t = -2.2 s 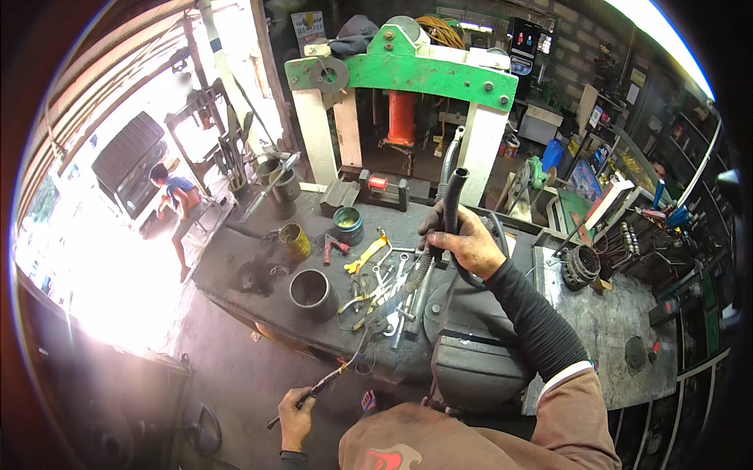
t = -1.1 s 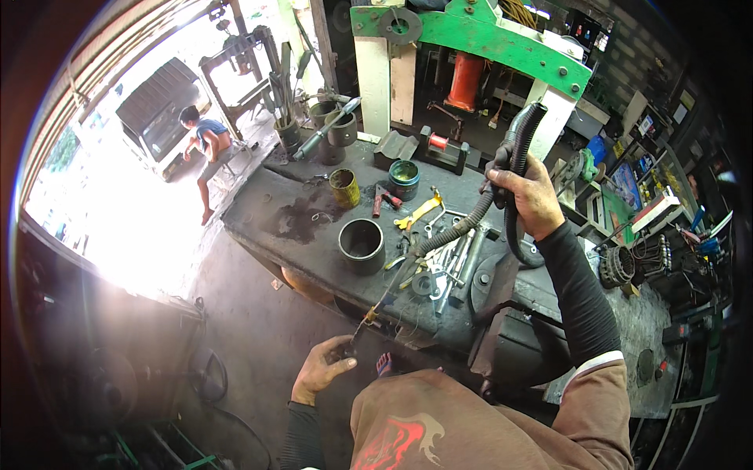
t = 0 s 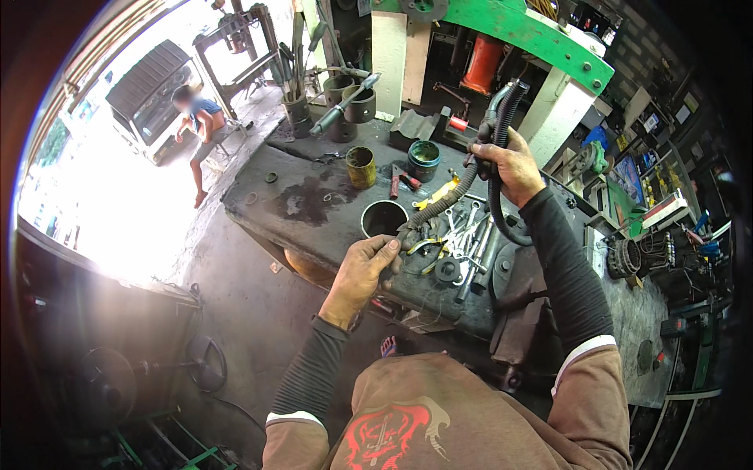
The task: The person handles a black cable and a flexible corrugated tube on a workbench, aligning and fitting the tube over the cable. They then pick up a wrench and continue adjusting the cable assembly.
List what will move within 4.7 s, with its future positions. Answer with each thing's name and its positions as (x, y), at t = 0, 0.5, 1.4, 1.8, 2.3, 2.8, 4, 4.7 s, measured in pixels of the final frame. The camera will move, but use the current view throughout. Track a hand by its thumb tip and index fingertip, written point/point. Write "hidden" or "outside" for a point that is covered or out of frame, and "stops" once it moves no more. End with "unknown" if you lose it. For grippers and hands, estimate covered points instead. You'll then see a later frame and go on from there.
cable assembly with corrugated tube: (412, 223) (376, 230) (365, 241) (370, 242) (358, 253) (267, 280) (200, 290) (198, 275)
black rubber hose: (497, 211) (468, 220) (458, 214) stops
black tape roll: (447, 269) (447, 269) (447, 269) (447, 269) (447, 269) (447, 269) (450, 272) (408, 257)
left hand: (396, 241)/(406, 248) (360, 247)/(376, 250) (344, 250)/(356, 261) (351, 246)/(366, 263) (344, 269)/(355, 281) (261, 296)/(285, 305) (191, 296)/(204, 311) (193, 277)/(204, 291)
right hand: (477, 143)/(477, 131) (470, 159)/(480, 161) (411, 226)/(407, 216) (363, 257)/(363, 255) (354, 349)/(352, 347) (401, 322)/(400, 312) (462, 278)/(476, 266) (403, 267)/(420, 236)

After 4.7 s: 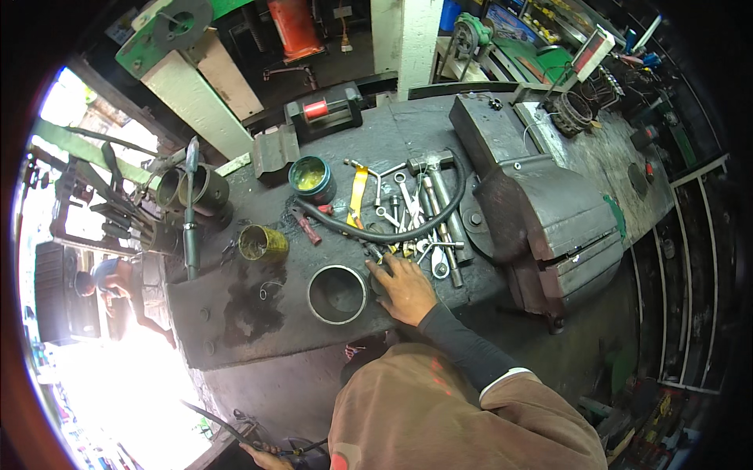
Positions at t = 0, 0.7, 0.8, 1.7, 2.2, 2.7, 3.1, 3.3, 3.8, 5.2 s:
cable assembly with corrugated tube: (239, 437) (239, 428) (240, 424) (242, 420) (241, 432) (256, 444) (233, 424) (232, 426) (238, 426) (245, 419)
black tape roll: (379, 283) (402, 289) stops
yellow-handled pliers: (376, 254) (391, 270) stops
thick T-shaped metal tool: (441, 200) (441, 200) (441, 200) (441, 200) (441, 200) (441, 200) (418, 196) stops
silver combination wrench: hidden hidden hidden hidden hidden hidden (444, 223) (444, 223) (444, 223) (456, 266)
left hand: (238, 442)/(256, 442) (259, 432)/(250, 427) (260, 429)/(246, 426) (242, 427)/(257, 420) (240, 436)/(259, 434) (252, 450)/(269, 448) (249, 425)/(253, 426) (251, 423)/(240, 422) (248, 423)/(240, 423) (247, 426)/(260, 422)
right hand: (383, 299)/(374, 261) (390, 245)/(383, 218) (381, 247)/(371, 226) (426, 233)/(435, 215) (404, 249)/(406, 231) (457, 267)/(473, 257) (399, 264)/(410, 253) (445, 251)/(451, 245) (439, 261)/(450, 262) (459, 288)/(467, 283)

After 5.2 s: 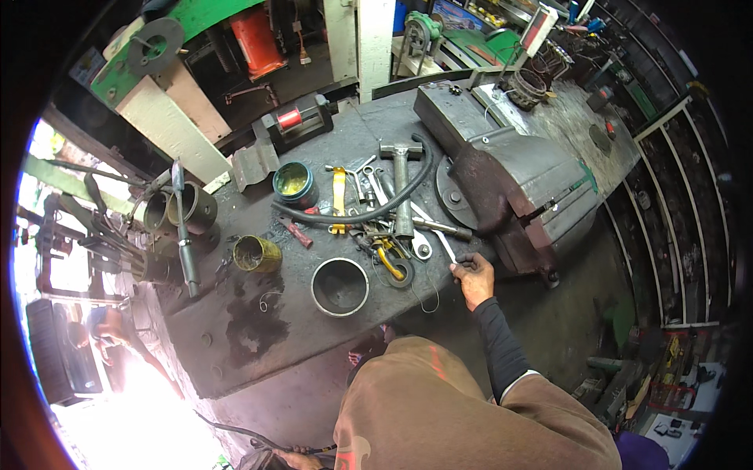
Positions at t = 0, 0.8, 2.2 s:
cable assembly with corrugated tube: (266, 442) (263, 441) (154, 446)
left hand: (270, 448)/(281, 442) (264, 445)/(276, 439) (154, 452)/(156, 443)
right hand: (451, 266)/(457, 260) (457, 272)/(462, 264) (210, 448)/(205, 445)

